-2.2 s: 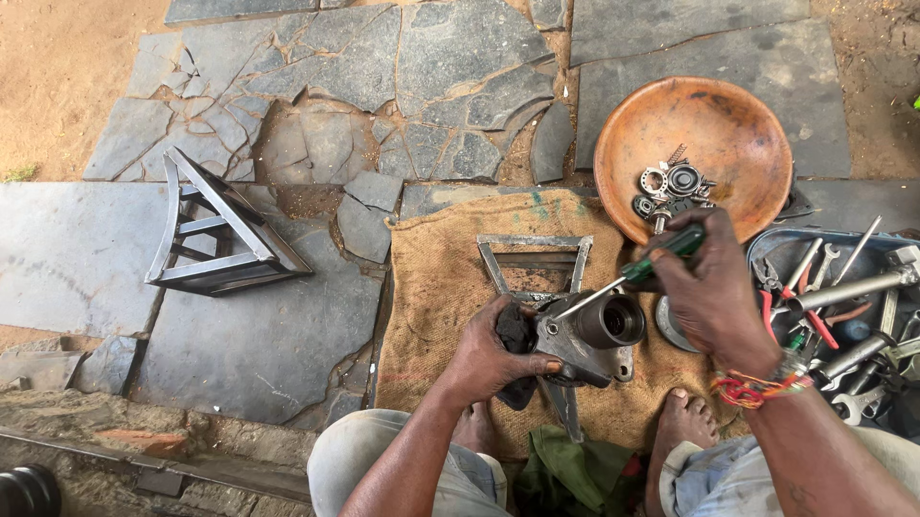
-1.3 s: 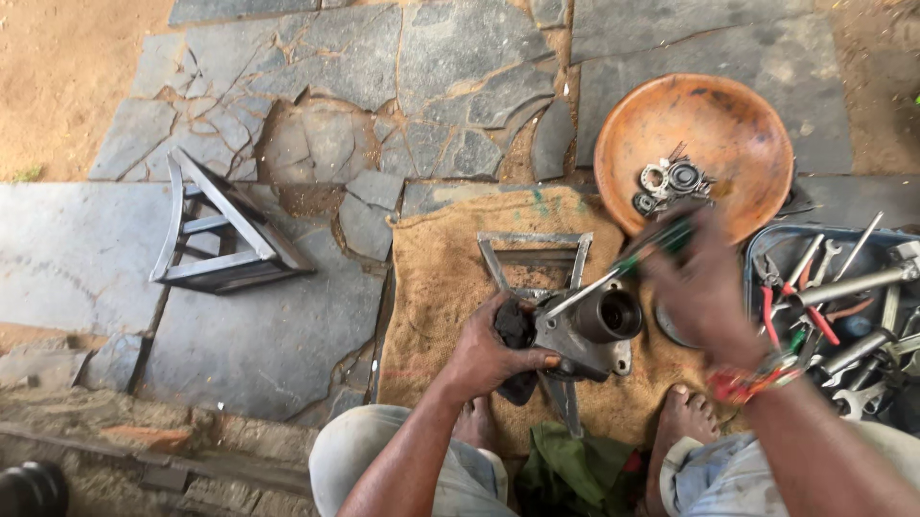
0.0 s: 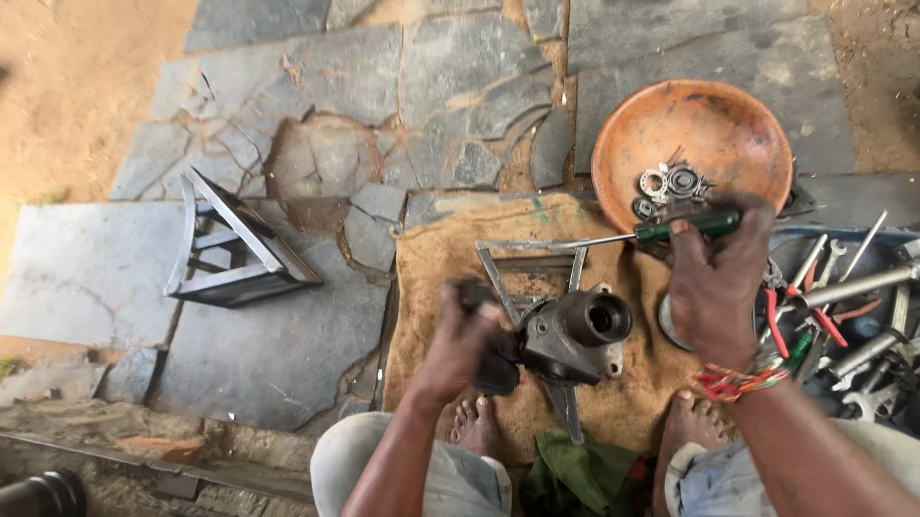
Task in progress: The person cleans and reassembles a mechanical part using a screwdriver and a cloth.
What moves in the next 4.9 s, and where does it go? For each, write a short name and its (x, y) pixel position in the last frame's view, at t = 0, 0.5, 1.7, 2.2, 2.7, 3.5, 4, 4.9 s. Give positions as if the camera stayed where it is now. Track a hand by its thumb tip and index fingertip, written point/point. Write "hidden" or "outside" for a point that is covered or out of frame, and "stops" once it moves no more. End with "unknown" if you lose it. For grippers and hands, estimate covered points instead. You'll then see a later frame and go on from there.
green-handled screwdriver: (644, 234) (605, 249) (602, 242) (598, 244) (601, 241) (610, 235) (607, 239) (661, 250)
dark metal pump housing: (575, 336) (577, 333) (577, 332) (583, 329) (579, 332) (573, 321) (566, 327) (560, 306)
black cleaning cloth: (489, 345) (548, 294) (557, 303) (506, 317) (558, 321) (544, 270) (533, 288) (577, 391)
left hand: (494, 309)/(474, 290) (545, 304)/(554, 280) (551, 318)/(548, 312) (569, 354)/(572, 358) (563, 326)/(562, 311) (547, 275)/(556, 266) (543, 294)/(546, 283) (560, 352)/(549, 342)
right hand: (678, 222)/(713, 202) (603, 250)/(631, 212) (595, 242)/(618, 205) (591, 246)/(613, 213) (595, 239)/(620, 206) (603, 231)/(629, 200) (601, 236)/(626, 204) (671, 231)/(708, 204)

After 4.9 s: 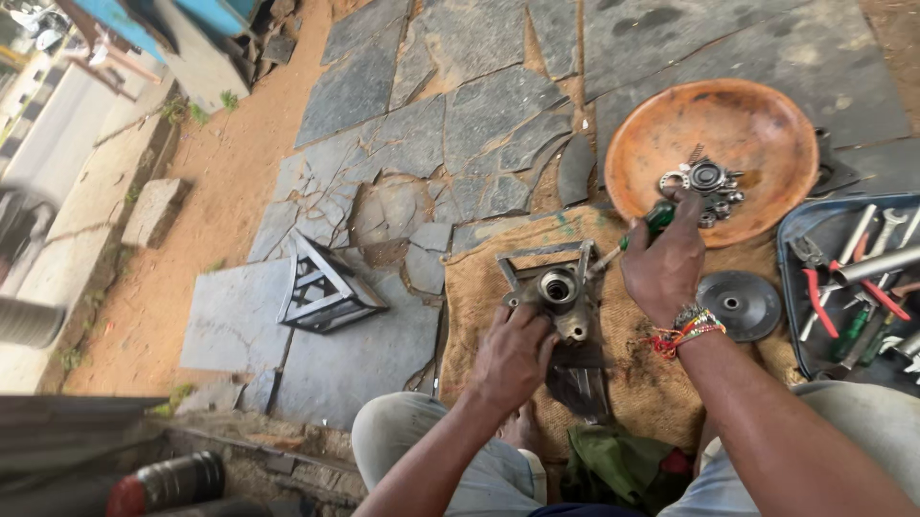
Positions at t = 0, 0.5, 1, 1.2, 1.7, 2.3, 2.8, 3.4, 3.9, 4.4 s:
green-handled screwdriver: (634, 238) (628, 249) (605, 306) (628, 353) (608, 339) (610, 330) (611, 323) (589, 273) (608, 294) (630, 256)
dark metal pump housing: (553, 302) (548, 309) (544, 304) (543, 307) (541, 312) (552, 311) (557, 302) (559, 308) (562, 319) (566, 318)
black cleaning cloth: (572, 379) (576, 358) (603, 335) (609, 346) (563, 347) (613, 322) (592, 322) (567, 264) (589, 295) (599, 277)
left hand: (551, 342)/(545, 335) (570, 336)/(566, 329) (575, 346)/(582, 308) (597, 349)/(578, 301) (536, 371)/(489, 307) (575, 358)/(529, 277) (580, 356)/(531, 268) (577, 362)/(532, 274) (585, 370)/(527, 278) (587, 366)/(535, 286)
right hand: (641, 220)/(671, 190) (616, 248)/(633, 223) (597, 320)/(593, 300) (602, 305)/(594, 303) (575, 339)/(544, 316) (615, 307)/(612, 289) (585, 322)/(592, 308) (561, 276)/(566, 259) (573, 301)/(579, 292) (589, 264)/(595, 253)

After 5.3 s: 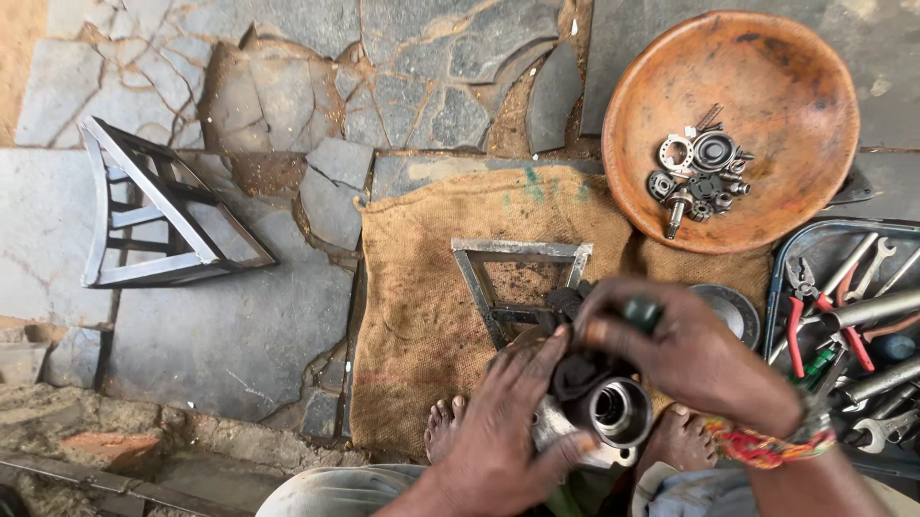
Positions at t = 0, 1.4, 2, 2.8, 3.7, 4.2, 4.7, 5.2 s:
green-handled screwdriver: (641, 319) (672, 325) (661, 317) (649, 292) (632, 335) (671, 323) (653, 358) (617, 455)
dark metal pump housing: (597, 419) (582, 395) (584, 392) (593, 363) (579, 372) (561, 364) (564, 369) (572, 358)
black cleaning cloth: (579, 352) (570, 316) (521, 342) (565, 352) (541, 335) (439, 378) (509, 337) (585, 496)
left hand: (593, 445)/(552, 336) (573, 340)/(576, 335) (514, 372)/(510, 368) (577, 409)/(571, 382) (530, 380)/(527, 380) (482, 355)/(464, 332) (524, 331)/(517, 315) (567, 449)/(563, 429)
right hand: (588, 338)/(584, 335) (639, 290)/(657, 277) (635, 289)/(652, 273) (631, 278)/(646, 258) (603, 337)/(614, 319) (637, 328)/(637, 313) (622, 367)/(628, 332) (586, 483)/(573, 441)

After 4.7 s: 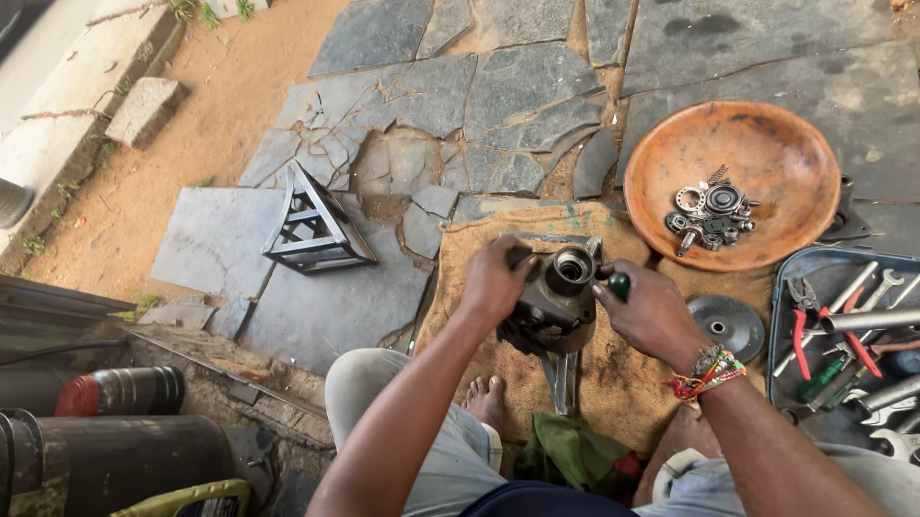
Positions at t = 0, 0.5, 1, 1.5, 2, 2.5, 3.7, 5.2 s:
green-handled screwdriver: (621, 290) (587, 358) (621, 328) (651, 282) (603, 269) (620, 269) (661, 285) (515, 360)
black cleaning cloth: (517, 273) (561, 396) (564, 312) (609, 320) (581, 254) (623, 338) (608, 284) (495, 355)
left hand: (528, 267)/(525, 258) (550, 356)/(552, 351) (548, 337)/(519, 250) (567, 346)/(523, 254) (567, 345)/(514, 269) (538, 294)/(514, 260) (517, 242)/(535, 258) (536, 249)/(544, 250)
right hand: (595, 291)/(605, 274) (559, 371)/(556, 350) (557, 344)/(553, 303) (620, 273)/(628, 269) (587, 282)/(585, 269) (594, 261)/(591, 261) (621, 268)/(627, 253) (505, 350)/(507, 329)

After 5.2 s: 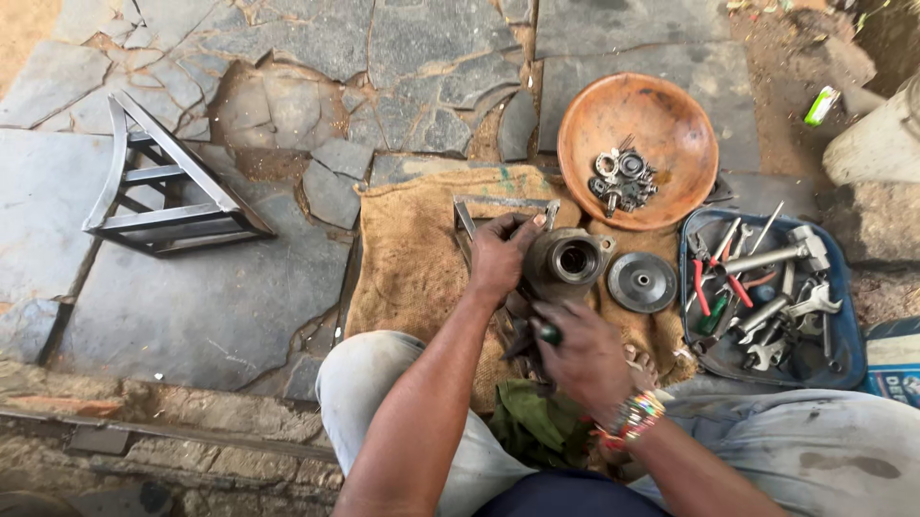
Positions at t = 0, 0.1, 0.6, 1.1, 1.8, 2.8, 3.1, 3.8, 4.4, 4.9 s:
green-handled screwdriver: (549, 335) (586, 328) (564, 357) (643, 289) (641, 240) (644, 256) (641, 273) (657, 266) (660, 245) (628, 228)
dark metal pump housing: (559, 266) (561, 265) (560, 277) (559, 272) (566, 259) (580, 208) (579, 221) (581, 221) (574, 215) (574, 215)
black cleaning cloth: (523, 333) (545, 343) (550, 342) (588, 323) (602, 307) (586, 301) (585, 306) (597, 292) (591, 272) (582, 282)
left hand: (538, 221)/(537, 222) (540, 222)/(539, 227) (547, 224)/(547, 225) (526, 246)/(513, 240) (520, 228)/(511, 258) (583, 268)/(544, 185) (574, 276)/(538, 189) (597, 284)/(553, 208) (612, 278)/(615, 257) (596, 267)/(595, 240)
right hand: (534, 326)/(536, 303) (565, 314)/(571, 300) (562, 361)/(554, 337) (611, 287)/(619, 278) (609, 223)/(603, 242) (612, 224)/(616, 198) (612, 258)/(616, 225) (623, 257)/(617, 260) (722, 178)/(693, 210) (623, 234)/(609, 230)

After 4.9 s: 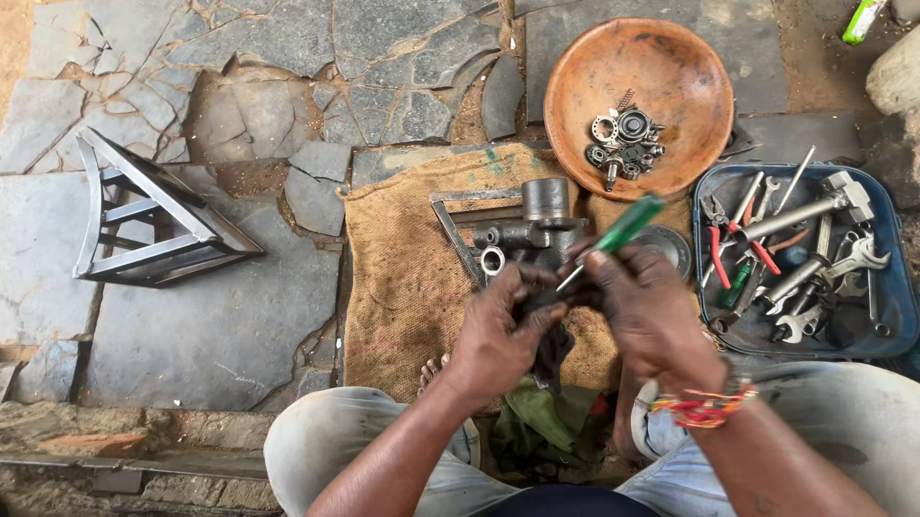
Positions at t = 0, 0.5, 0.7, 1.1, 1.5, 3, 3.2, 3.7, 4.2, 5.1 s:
green-handled screwdriver: (601, 250) (632, 163) (598, 163) (613, 159) (592, 173) (573, 206) (565, 205) (564, 202) (562, 202) (557, 198)
dark metal pump housing: (538, 236) (554, 244) (554, 245) (547, 246) (550, 251) (549, 255) (545, 256) (536, 253) (541, 256) (534, 252)
left hand: (557, 310)/(555, 277) (548, 276)/(520, 226) (544, 266)/(517, 223) (537, 260)/(509, 228) (539, 260)/(511, 227) (539, 264)/(526, 224) (524, 248)/(526, 216) (514, 236)/(499, 212) (520, 242)/(517, 222) (546, 292)/(520, 261)
right hand: (595, 258)/(580, 253) (640, 166)/(645, 128) (603, 172)/(605, 144) (600, 174)/(602, 147) (594, 178)/(599, 151) (552, 213)/(555, 190) (549, 214)/(550, 192) (549, 212)/(550, 190) (545, 211)/(547, 190) (541, 209)/(547, 186)

